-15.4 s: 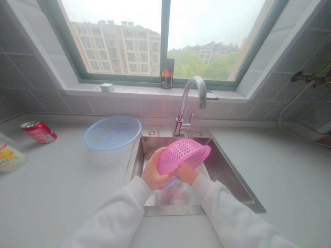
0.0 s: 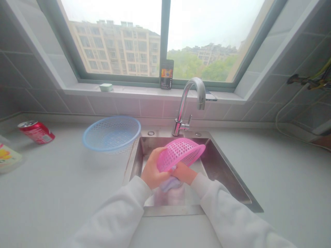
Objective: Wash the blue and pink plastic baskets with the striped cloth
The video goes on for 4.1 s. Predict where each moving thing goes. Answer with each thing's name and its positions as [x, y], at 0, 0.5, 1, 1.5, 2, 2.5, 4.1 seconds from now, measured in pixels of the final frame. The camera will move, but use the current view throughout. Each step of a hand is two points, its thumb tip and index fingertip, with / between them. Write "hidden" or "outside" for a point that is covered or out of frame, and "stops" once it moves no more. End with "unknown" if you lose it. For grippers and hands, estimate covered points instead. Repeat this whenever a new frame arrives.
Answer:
purple and white striped cloth: [172, 182] [186, 164] [174, 176] [175, 175] [175, 173] hidden [174, 173]
left hand: [171, 169]/[167, 149] [173, 175]/[166, 147] [169, 170]/[163, 147] [169, 172]/[167, 150] [169, 171]/[165, 149] stops
right hand: [164, 169]/[159, 162] [185, 148]/[174, 149] [168, 170]/[165, 165] [168, 165]/[164, 156] [168, 161]/[166, 155] unknown

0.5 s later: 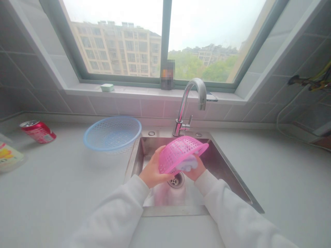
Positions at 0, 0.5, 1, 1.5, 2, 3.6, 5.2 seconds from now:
purple and white striped cloth: [187, 164] [175, 177] [176, 175] [175, 173] hidden [174, 174] hidden
left hand: [174, 176]/[166, 147] [170, 170]/[164, 148] [170, 173]/[167, 150] [170, 171]/[166, 149] stops
right hand: [186, 148]/[174, 149] [169, 171]/[165, 165] [169, 165]/[165, 156] [169, 161]/[167, 155] unknown

